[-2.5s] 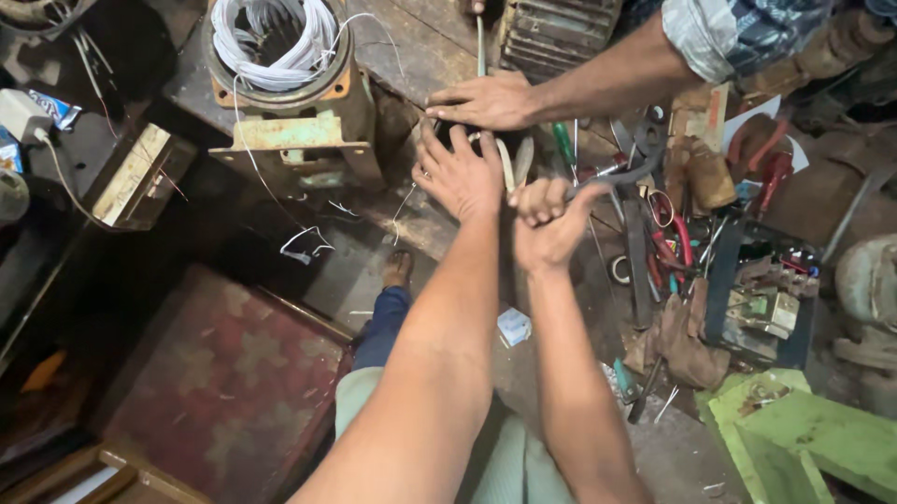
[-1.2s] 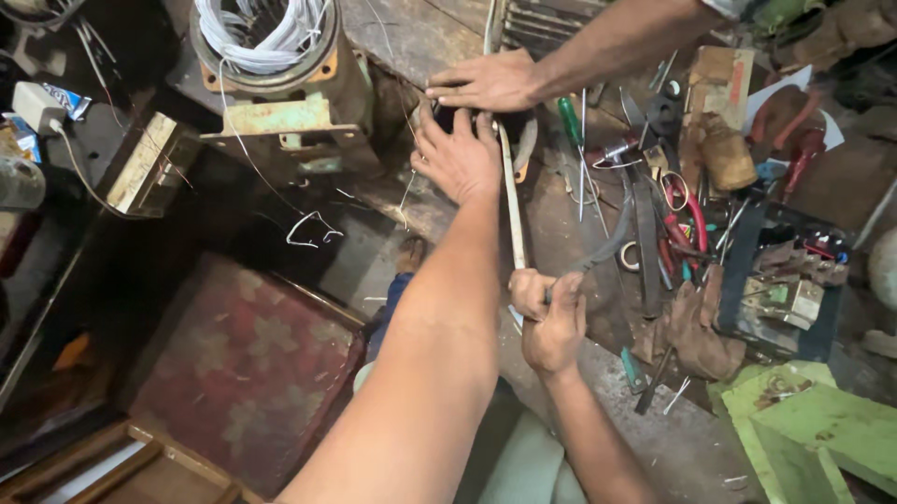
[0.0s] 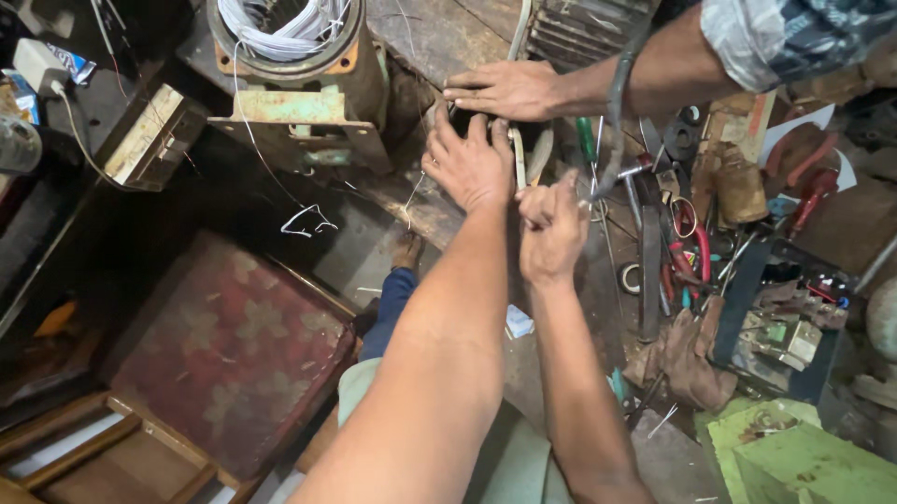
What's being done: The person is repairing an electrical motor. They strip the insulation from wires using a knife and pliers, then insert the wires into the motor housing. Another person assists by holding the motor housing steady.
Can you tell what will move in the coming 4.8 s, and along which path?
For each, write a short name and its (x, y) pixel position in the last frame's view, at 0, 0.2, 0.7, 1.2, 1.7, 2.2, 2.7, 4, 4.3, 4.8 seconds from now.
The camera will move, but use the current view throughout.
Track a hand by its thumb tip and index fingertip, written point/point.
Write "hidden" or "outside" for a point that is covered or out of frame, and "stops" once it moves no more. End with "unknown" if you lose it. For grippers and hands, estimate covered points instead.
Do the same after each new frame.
white cable with black taped end: (520, 165) (518, 169) (529, 231) (560, 224) (606, 69) (593, 114) (527, 211) (544, 297) (505, 268) (531, 258)
left hand: (501, 123)/(477, 115) (501, 125)/(475, 114) (501, 121)/(478, 107) (506, 107)/(479, 95) (510, 104)/(473, 96) (502, 110)/(470, 102) (494, 112)/(462, 106) (444, 268)/(456, 233) (226, 342)/(276, 284) (230, 227)/(273, 177)
right hand: (571, 180)/(553, 219) (569, 183)/(553, 221) (553, 291)/(539, 325) (564, 246)/(577, 201) (605, 131)/(574, 144) (597, 167)/(563, 200) (595, 232)/(566, 265) (525, 502)/(536, 448) (411, 431)/(424, 400) (384, 271)/(403, 265)

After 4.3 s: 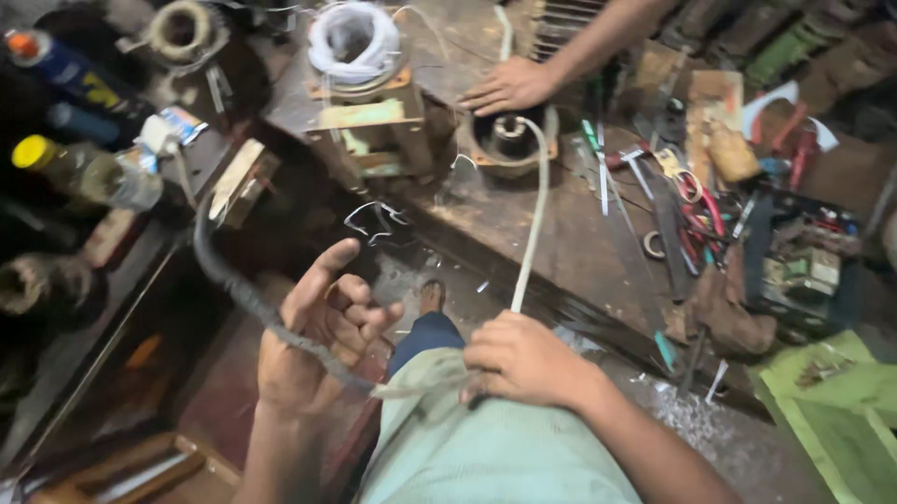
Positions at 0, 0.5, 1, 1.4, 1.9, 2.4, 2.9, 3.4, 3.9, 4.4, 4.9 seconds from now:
white cable with black taped end: (533, 238) (553, 215) (567, 227) (597, 227) (600, 235) (578, 249) (571, 252) (565, 256) (581, 244) stops
dark blue tray of parts: (806, 263) (806, 263) (806, 263) (806, 263) (806, 263) (806, 263) (853, 250) (839, 241) stops
brown rag: (726, 308) (726, 308) (726, 308) (726, 308) (726, 308) (726, 308) (726, 308) (767, 331) (836, 334) (842, 329) (842, 329)
left hand: (322, 289)/(355, 248) (320, 208)/(346, 177) (437, 235)/(439, 239) (409, 188)/(440, 198) (374, 185)/(399, 179) (372, 188)/(399, 184) (367, 190)/(394, 188) (357, 193)/(384, 190) (371, 177)/(399, 185) (356, 199)/(375, 174) (387, 198)/(410, 193)
right hand: (469, 391)/(478, 366) (430, 264)/(445, 260) (462, 180)/(467, 166) (543, 223)/(550, 213) (637, 293)/(655, 285) (745, 347)/(767, 335) (793, 325)/(828, 312) (776, 343)/(793, 334) (887, 334)/outside (629, 285)/(638, 268) (703, 242)/(733, 230)

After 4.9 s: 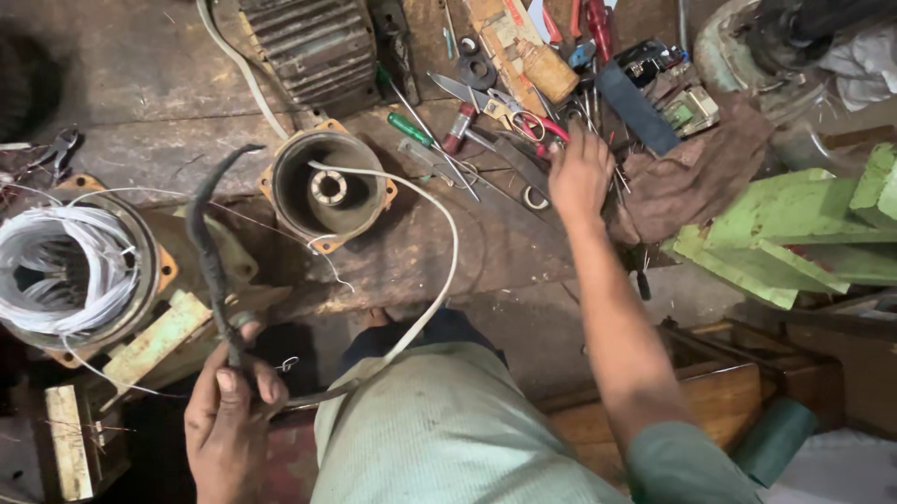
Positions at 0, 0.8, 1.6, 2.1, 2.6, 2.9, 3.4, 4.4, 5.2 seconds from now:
white cable with black taped end: (454, 245) (428, 230) (414, 245) (407, 250) (431, 230) (455, 236) (467, 219) (450, 188) (467, 221)
red-handled pliers: (544, 133) (593, 152) (398, 354) (384, 357) (416, 350) (455, 332) (466, 320) (436, 287) (459, 303)
left hand: (227, 373)/(249, 330) (281, 323)/(313, 305) (344, 327)/(338, 318) (356, 338)/(335, 340) (386, 339)/(371, 336) (415, 319)/(405, 312) (435, 315)/(425, 306) (467, 307)/(437, 280) (479, 321)/(466, 323)
right hand: (547, 146)/(565, 121) (618, 137)/(633, 129) (437, 397)/(417, 335) (427, 390)/(409, 338) (433, 355)/(422, 337) (449, 341)/(455, 340) (456, 319)/(462, 332) (418, 286)/(427, 306) (443, 311)/(453, 326)

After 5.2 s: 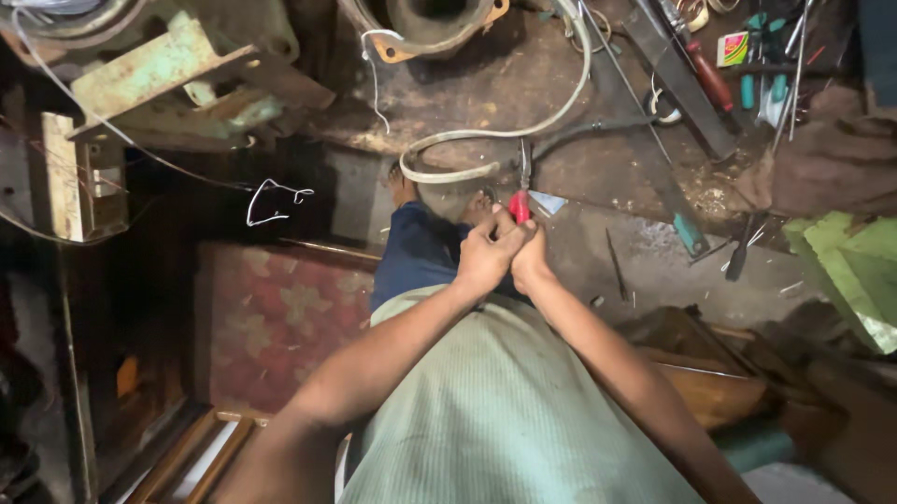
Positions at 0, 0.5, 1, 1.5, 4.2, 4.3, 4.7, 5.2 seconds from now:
white cable with black taped end: (568, 105) (581, 90) (592, 71) (587, 96) (577, 136) (597, 126) (603, 93) (594, 53)
red-handled pliers: (521, 196) (527, 209) (545, 219) (543, 215) (635, 147) stops
dark-handled cutting pliers: hidden hidden hidden hidden hidden hidden (557, 259) (531, 233)
left hand: (530, 226)/(511, 224) (541, 240)/(506, 228) (515, 183)/(493, 188) (455, 168)/(446, 175) (474, 144)/(484, 140) (477, 156)/(484, 149) (461, 179)/(455, 172) (443, 170)/(428, 154)
right hand: (494, 200)/(498, 221) (506, 209)/(505, 224) (532, 223)/(549, 198) (543, 229)/(556, 188) unknown

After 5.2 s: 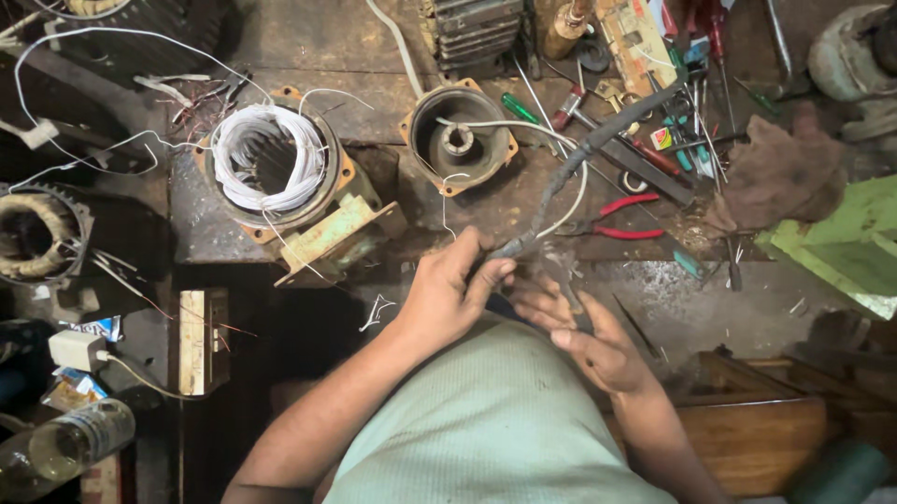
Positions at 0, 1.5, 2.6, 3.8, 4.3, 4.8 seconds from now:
white cable with black taped end: (584, 175) (579, 169) (589, 154) (583, 175) (576, 190) (567, 198)
dark-handled cutting pliers: (572, 297) (553, 289) (546, 237) (528, 291) (624, 208) hidden
left hand: (509, 264)/(495, 256) (517, 270)/(510, 248) (508, 243)/(503, 230) (523, 288)/(495, 276) (428, 306)/(454, 304) (433, 306)/(441, 298)
right hand: (558, 337)/(537, 281) (564, 334)/(548, 288) (542, 248)/(559, 229) (540, 309)/(531, 273) (614, 217)/(630, 186) (558, 216)/(566, 191)

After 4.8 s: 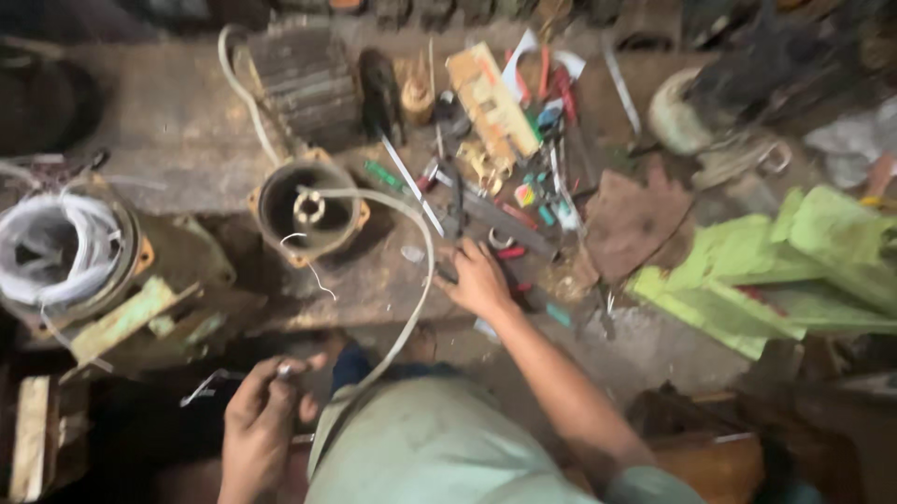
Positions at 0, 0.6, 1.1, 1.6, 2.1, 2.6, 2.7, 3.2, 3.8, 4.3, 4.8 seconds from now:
white cable with black taped end: (430, 259) (423, 251) (419, 242) (430, 225) (429, 230) (391, 259) (390, 252) (392, 247) (399, 249) (401, 249) (394, 251)
small knife blade: hidden hidden hidden (389, 286) (380, 324) (362, 358) (366, 355) (376, 354) (383, 318) (389, 344) (382, 348)
left hand: (286, 379)/(301, 368) (294, 361)/(332, 347) (333, 344)/(359, 354) (301, 267)/(327, 261) (319, 280)/(347, 266) (307, 353)/(353, 284) (311, 356)/(360, 282) (349, 341)/(374, 283) (377, 352)/(410, 317) (350, 340)/(392, 299) (355, 341)/(386, 300)
right hand: (443, 271)/(450, 247) (550, 166)/(557, 158) (477, 244)/(458, 228) (399, 303)/(405, 294) (381, 337)/(390, 317) (371, 405)/(372, 359) (378, 405)/(376, 357) (384, 406)/(383, 359) (399, 377)/(394, 335) (396, 403)/(398, 356) (389, 408)/(387, 360)

